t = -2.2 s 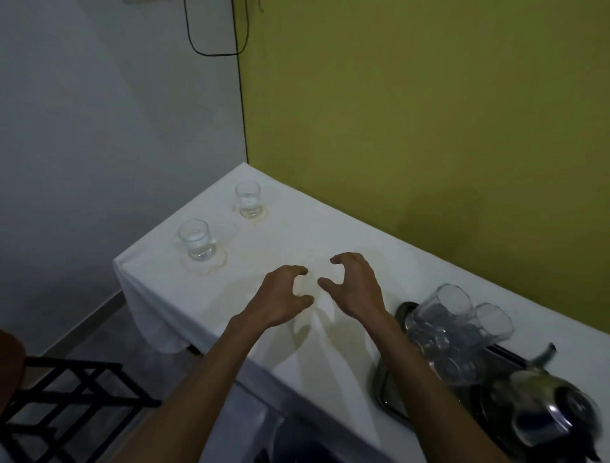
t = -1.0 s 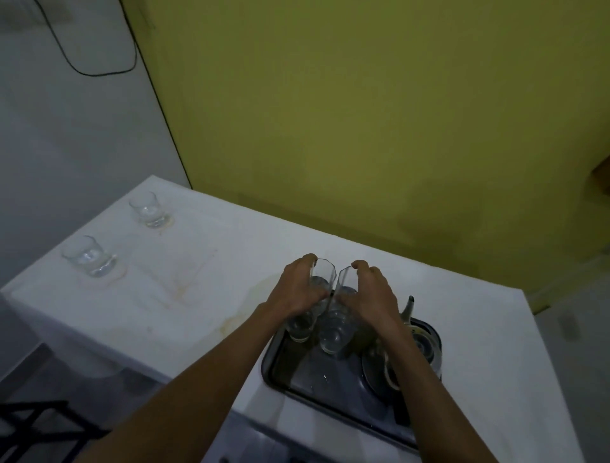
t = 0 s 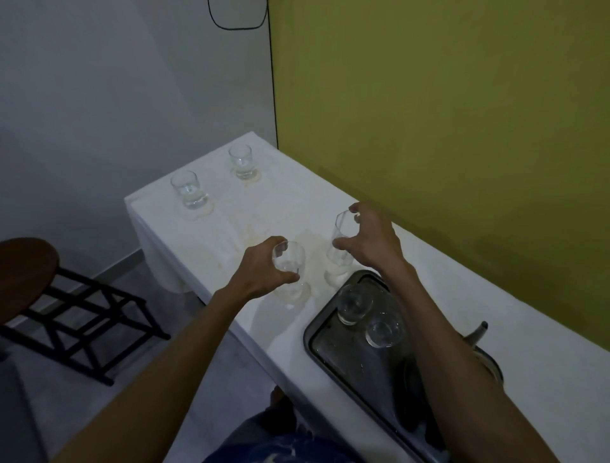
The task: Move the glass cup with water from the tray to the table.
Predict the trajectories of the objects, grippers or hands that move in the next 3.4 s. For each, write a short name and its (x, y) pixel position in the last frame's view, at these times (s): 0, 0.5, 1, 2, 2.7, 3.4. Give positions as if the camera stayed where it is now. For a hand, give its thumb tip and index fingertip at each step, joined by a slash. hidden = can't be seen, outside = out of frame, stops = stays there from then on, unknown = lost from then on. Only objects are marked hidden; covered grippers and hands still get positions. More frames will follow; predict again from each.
tall faceted glass: (343, 244) (354, 227) (359, 218) (368, 222) stops
short glass with water: (353, 305) (353, 305) (353, 305) (353, 305) (366, 310) (400, 297)
short glass with water: (384, 328) (384, 328) (384, 328) (384, 328) (378, 329) (426, 318)
left hand: (301, 278)/(286, 243) (321, 251)/(306, 218) (328, 217)/(340, 211) (358, 235)/(355, 227) (366, 330)/(367, 295) (404, 314)/(414, 274)
right hand: (332, 243)/(352, 208) (344, 229)/(364, 199) (352, 222)/(369, 197) (377, 247)/(406, 219) (366, 343)/(390, 309) (410, 326)/(437, 296)

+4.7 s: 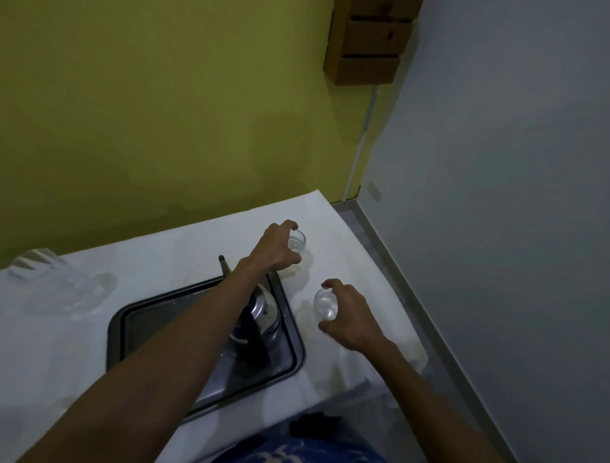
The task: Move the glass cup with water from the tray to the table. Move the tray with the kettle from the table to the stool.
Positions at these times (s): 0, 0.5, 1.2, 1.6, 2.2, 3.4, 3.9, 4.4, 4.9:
short glass with water: (294, 246) (293, 236) (294, 232) (289, 239) stops
steel kettle with black handle: (253, 315) (253, 315) (253, 315) (253, 315) (243, 311) (201, 318) (201, 317) (193, 336) (174, 417)
dark rectangular metal tray: (205, 344) (205, 344) (205, 344) (205, 344) (205, 344) (205, 344) (205, 345) (203, 360) (191, 431)
left hand: (300, 260)/(295, 227) (299, 250)/(292, 220) (302, 247)/(291, 216) (299, 250)/(278, 214) (182, 377)/(163, 358) (165, 430)/(148, 414) (142, 415)/(124, 401) (122, 403)/(93, 411) outside
right hand: (314, 326)/(322, 285) (315, 330)/(320, 287) (318, 329)/(320, 291) (302, 325)/(313, 280) (244, 357)/(256, 359) (192, 375)/(201, 364) (268, 343)/(278, 325) (274, 330)/(286, 317) (263, 379)/(269, 358)

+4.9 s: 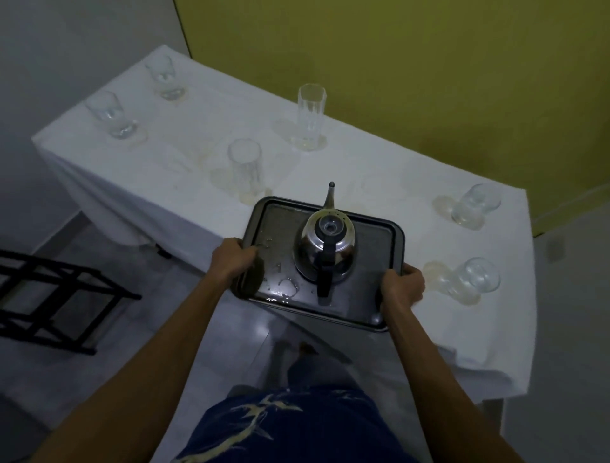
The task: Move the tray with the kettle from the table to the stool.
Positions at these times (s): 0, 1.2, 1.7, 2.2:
steel kettle with black handle: (326, 242) outside outside outside
dark rectangular metal tray: (319, 263) outside outside outside
left hand: (255, 250)/(250, 255) outside outside outside
right hand: (387, 275)/(396, 269) (22, 245)/(34, 236) outside outside

